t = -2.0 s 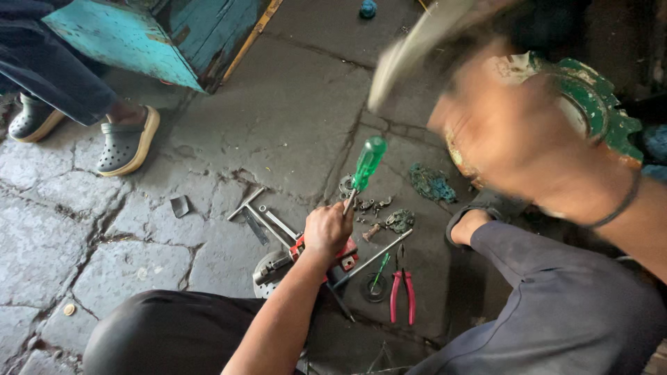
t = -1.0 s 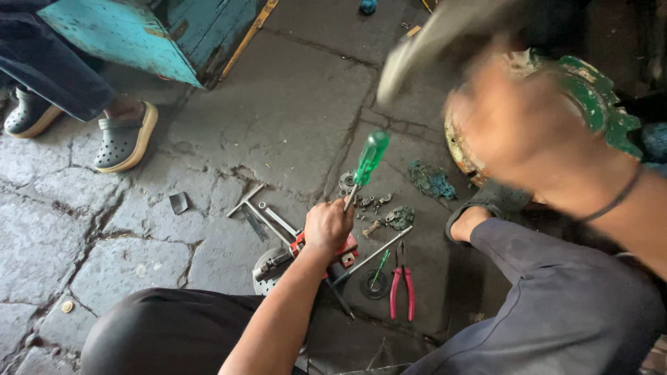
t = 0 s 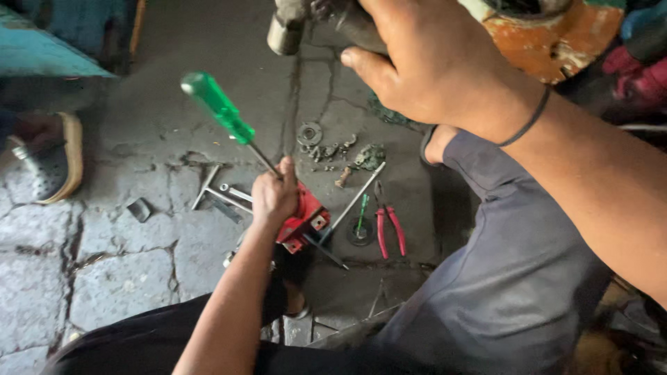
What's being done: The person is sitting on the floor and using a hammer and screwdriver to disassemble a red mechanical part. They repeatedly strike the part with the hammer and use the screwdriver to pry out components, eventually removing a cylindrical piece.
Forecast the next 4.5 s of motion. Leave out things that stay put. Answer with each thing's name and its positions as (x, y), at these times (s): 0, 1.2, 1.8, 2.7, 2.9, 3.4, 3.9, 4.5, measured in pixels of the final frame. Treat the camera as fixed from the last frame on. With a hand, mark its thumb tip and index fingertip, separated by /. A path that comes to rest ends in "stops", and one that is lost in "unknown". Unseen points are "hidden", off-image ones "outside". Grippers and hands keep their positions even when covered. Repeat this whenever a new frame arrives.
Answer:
steel claw hammer: hidden (366, 214) (366, 214) (366, 214) (366, 214) (366, 214) (366, 214) (424, 221)
large green-handled screwdriver: (246, 139) (278, 147) (311, 139) (283, 162) (342, 126) (360, 134) (266, 147) (284, 163)
red pump housing with steel cylinders: (292, 221) (292, 221) (288, 236) (284, 215) (280, 214) (279, 215) (277, 220) (280, 222)
left hand: (287, 159)/(290, 178) (298, 168)/(297, 187) (320, 242)/(289, 207) (307, 213)/(270, 180) (305, 210)/(269, 181) (302, 208)/(264, 179) (304, 194)/(290, 186) (291, 171)/(289, 183)

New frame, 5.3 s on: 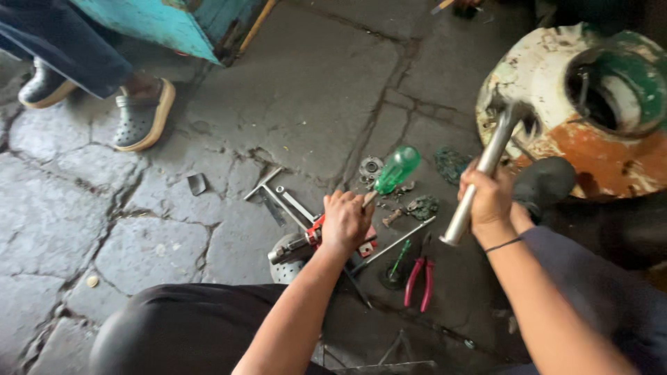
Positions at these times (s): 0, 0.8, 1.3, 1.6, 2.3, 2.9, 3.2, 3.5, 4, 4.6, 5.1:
steel claw hammer: (490, 161) (512, 77) (506, 59) (482, 116) (520, 82) (522, 89) (517, 107) (523, 58) (453, 217) (451, 287) (451, 287)
large green-handled screwdriver: (379, 190) (380, 181) (380, 181) (384, 184) (377, 181) (369, 180) (368, 175) (368, 176) (349, 186) (369, 187) (409, 169)
left hand: (373, 206)/(366, 208) (372, 203)/(365, 205) (372, 203)/(364, 207) (372, 202)/(365, 204) (371, 203)/(362, 207) (367, 200)/(358, 209) (368, 198)/(359, 209) (366, 196)/(356, 206) (368, 204)/(352, 213) (372, 213)/(353, 221) (365, 235)/(346, 197)
right hand: (470, 176)/(471, 177) (501, 111)/(539, 82) (508, 89)/(543, 51) (494, 132)/(513, 99) (499, 101)/(531, 74) (515, 108)/(536, 80) (502, 113)/(522, 89) (509, 103)/(526, 73) (435, 210)/(440, 212) (456, 206)/(464, 207) (429, 126)/(418, 144)

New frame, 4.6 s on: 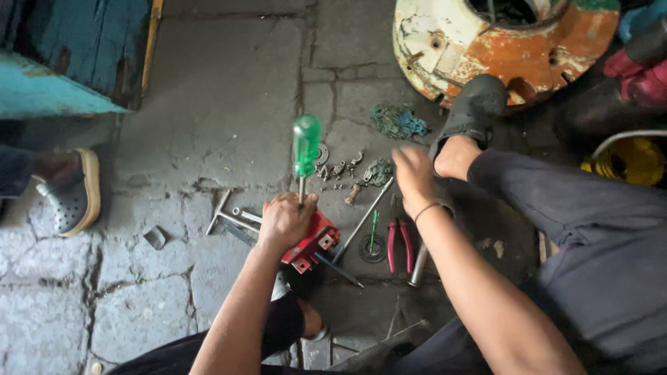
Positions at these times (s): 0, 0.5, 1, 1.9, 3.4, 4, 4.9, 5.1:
large green-handled screwdriver: (303, 173) (292, 159) (313, 171) (368, 141) (316, 197) (321, 197) (320, 201) (320, 190)
red pump housing with steel cylinders: (302, 240) (296, 229) (295, 230) (282, 227) (290, 237) (296, 235) (295, 239) (292, 240)
black round shaft seal: hidden (293, 212) (293, 212) (293, 212) (298, 223) (271, 208) (292, 200) (301, 200)
left hand: (315, 198)/(303, 212) (316, 222)/(284, 192) (310, 231)/(275, 202) (299, 220)/(267, 199) (311, 237)/(278, 213) (259, 197)/(272, 198) (273, 187)/(296, 194) (299, 185)/(307, 197)
right hand: (396, 157)/(405, 154) (282, 111)/(296, 127) (330, 174)/(333, 158) (389, 165)/(392, 135) (318, 224)/(322, 220) (318, 222)/(322, 219) (320, 225)/(327, 221) (320, 211)/(327, 213)

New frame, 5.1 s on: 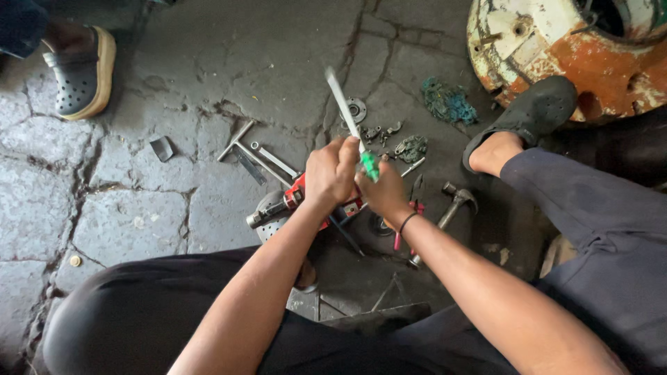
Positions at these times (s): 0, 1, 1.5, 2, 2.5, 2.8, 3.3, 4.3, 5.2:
large green-handled screwdriver: (363, 151) (397, 145) (424, 166) (430, 161) (436, 166) (441, 167) (444, 172) (436, 172) (436, 172)
red pump housing with steel cylinders: (323, 194) (325, 197) (325, 197) (327, 182) (326, 182) (326, 183) (326, 181) (320, 178) (318, 178)
black round shaft seal: (344, 156) (384, 170) (373, 152) (373, 152) (373, 152) (373, 152) (373, 152) (373, 152) (366, 154)
left hand: (352, 140)/(351, 155) (343, 147)/(339, 145) (339, 143)/(334, 151) (338, 198)/(317, 144) (327, 199)/(314, 148) (328, 200)/(314, 149) (327, 200)/(314, 148) (327, 202)/(309, 146) (324, 203)/(304, 147)
right hand: (356, 173)/(362, 177) (390, 171)/(400, 167) (413, 184)/(420, 188) (416, 177)/(418, 181) (422, 183)/(422, 186) (429, 188)/(431, 189) (442, 193)/(454, 185) (378, 173)/(380, 155) (370, 178)/(363, 165)

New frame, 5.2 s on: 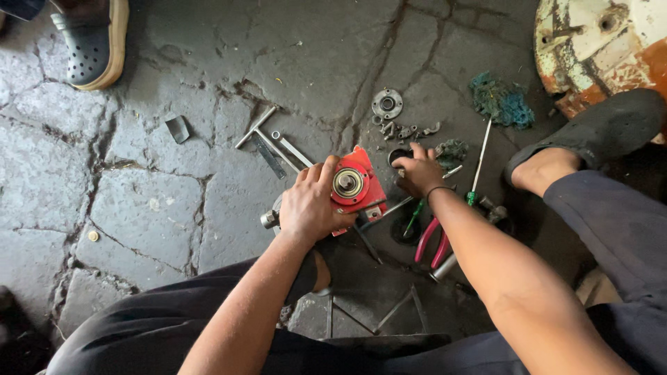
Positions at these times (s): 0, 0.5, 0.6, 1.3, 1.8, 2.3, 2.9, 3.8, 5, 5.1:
red pump housing with steel cylinders: (346, 193) (348, 193) (347, 193) (349, 191) (360, 198) (368, 194) (355, 187) (354, 174) (358, 182) (360, 180)
black round shaft seal: (400, 158) (413, 133) (417, 119) (418, 103) stops
left hand: (351, 221)/(334, 157) (353, 221)/(336, 158) (353, 220)/(337, 157) (336, 231)/(316, 187) (316, 178)/(297, 174) (327, 184)/(317, 190) (304, 164)/(311, 179) (301, 174)/(303, 184) (368, 210)/(373, 149) (371, 209)/(377, 149)
right hand: (401, 180)/(395, 165) (404, 146)/(409, 135) (409, 137)/(415, 124) (377, 218)/(382, 192) (393, 183)/(391, 178) (399, 166)/(397, 148) (375, 144)/(373, 143) (374, 143)/(376, 136) (383, 153)/(386, 138) (393, 152)/(394, 139)

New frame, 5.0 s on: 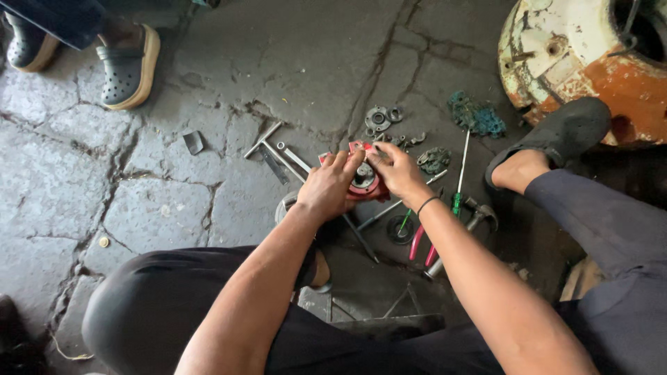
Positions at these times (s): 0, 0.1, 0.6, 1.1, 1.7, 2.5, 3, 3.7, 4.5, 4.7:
large green-handled screwdriver: (459, 192) (459, 192) (459, 192) (461, 192) (455, 181) (468, 114) (415, 136) (390, 123) (385, 140) (374, 150)
left hand: (356, 203)/(359, 148) (358, 202)/(363, 148) (360, 204)/(363, 150) (367, 206)/(358, 152) (375, 201)/(360, 154) (376, 189)/(365, 148) (376, 185)/(366, 148) (383, 160)/(372, 153) (378, 160)/(371, 158) (375, 162)/(370, 162)
right hand: (368, 156)/(371, 146) (377, 156)/(377, 148) (409, 213)/(409, 206) (435, 209)/(450, 206) (425, 204)/(437, 202) (533, 64)/(532, 61) (421, 104)/(445, 64) (372, 123)/(400, 80) (403, 154)/(412, 84) (466, 112)/(457, 100)

